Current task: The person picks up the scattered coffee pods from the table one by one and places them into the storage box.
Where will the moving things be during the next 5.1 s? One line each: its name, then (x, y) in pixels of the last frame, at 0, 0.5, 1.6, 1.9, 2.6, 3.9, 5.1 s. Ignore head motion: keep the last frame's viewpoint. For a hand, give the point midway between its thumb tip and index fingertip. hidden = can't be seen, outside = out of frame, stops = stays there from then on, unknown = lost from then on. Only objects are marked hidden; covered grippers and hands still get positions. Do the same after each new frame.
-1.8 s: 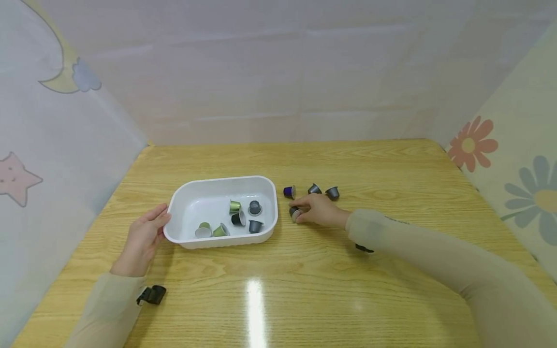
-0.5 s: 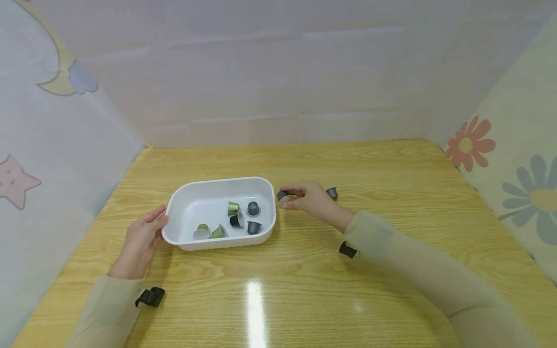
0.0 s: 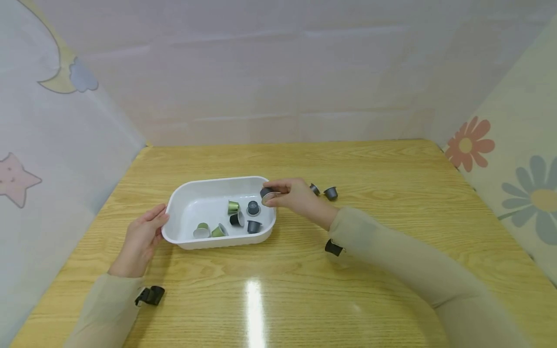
gray coffee pod: (267, 195) (255, 195) (233, 198) (228, 200) (220, 205) (221, 200) (221, 200)
right hand: (269, 195) (257, 195) (234, 198) (230, 199) (221, 205) (242, 199) (284, 187)

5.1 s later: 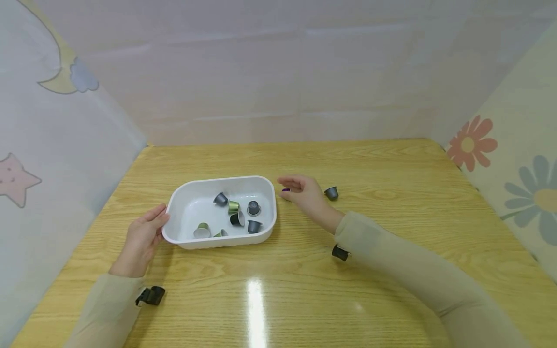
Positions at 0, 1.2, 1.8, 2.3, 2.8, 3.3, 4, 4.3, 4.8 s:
purple coffee pod: (287, 192) (287, 192) (287, 192) (287, 194) (289, 193) (289, 185) (281, 178) (275, 176) (267, 177)
right hand: (284, 187) (293, 187) (294, 189) (292, 192) (294, 191) (295, 184) (286, 176) (281, 175) (272, 176)

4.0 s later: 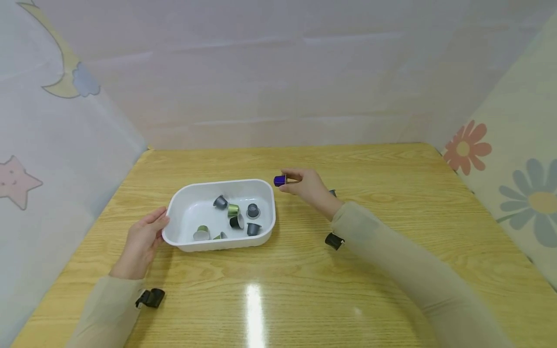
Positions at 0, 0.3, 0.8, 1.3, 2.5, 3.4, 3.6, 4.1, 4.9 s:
purple coffee pod: (280, 181) (275, 179) (266, 180) (254, 186) (228, 197) (226, 221) stops
right hand: (285, 179) (280, 179) (271, 180) (257, 186) (231, 198) (227, 208) (240, 201) (282, 185) (318, 186)

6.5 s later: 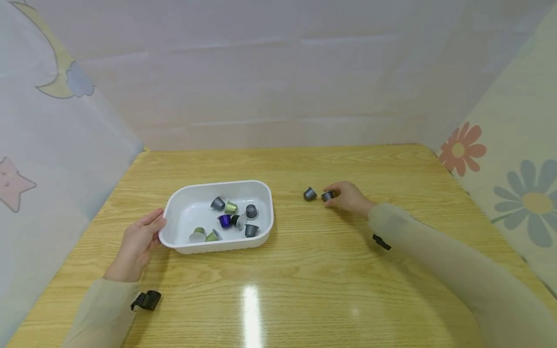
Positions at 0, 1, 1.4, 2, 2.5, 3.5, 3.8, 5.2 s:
gray coffee pod: (328, 196) (315, 187) (298, 189) (274, 196) (265, 201) (252, 206) (249, 207) (255, 221)
right hand: (331, 198) (319, 187) (301, 189) (276, 197) (267, 202) (253, 208) (250, 209) (306, 188)

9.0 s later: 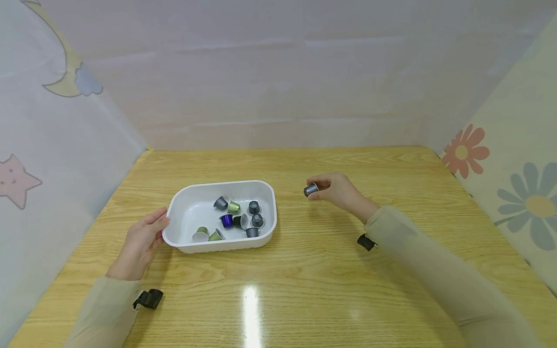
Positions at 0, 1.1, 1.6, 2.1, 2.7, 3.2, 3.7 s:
gray coffee pod: (311, 189) (290, 187) (274, 190) (259, 200) (244, 205) (234, 213) (234, 219)
right hand: (314, 190) (292, 187) (276, 191) (260, 201) (244, 206) (234, 216) (233, 216)

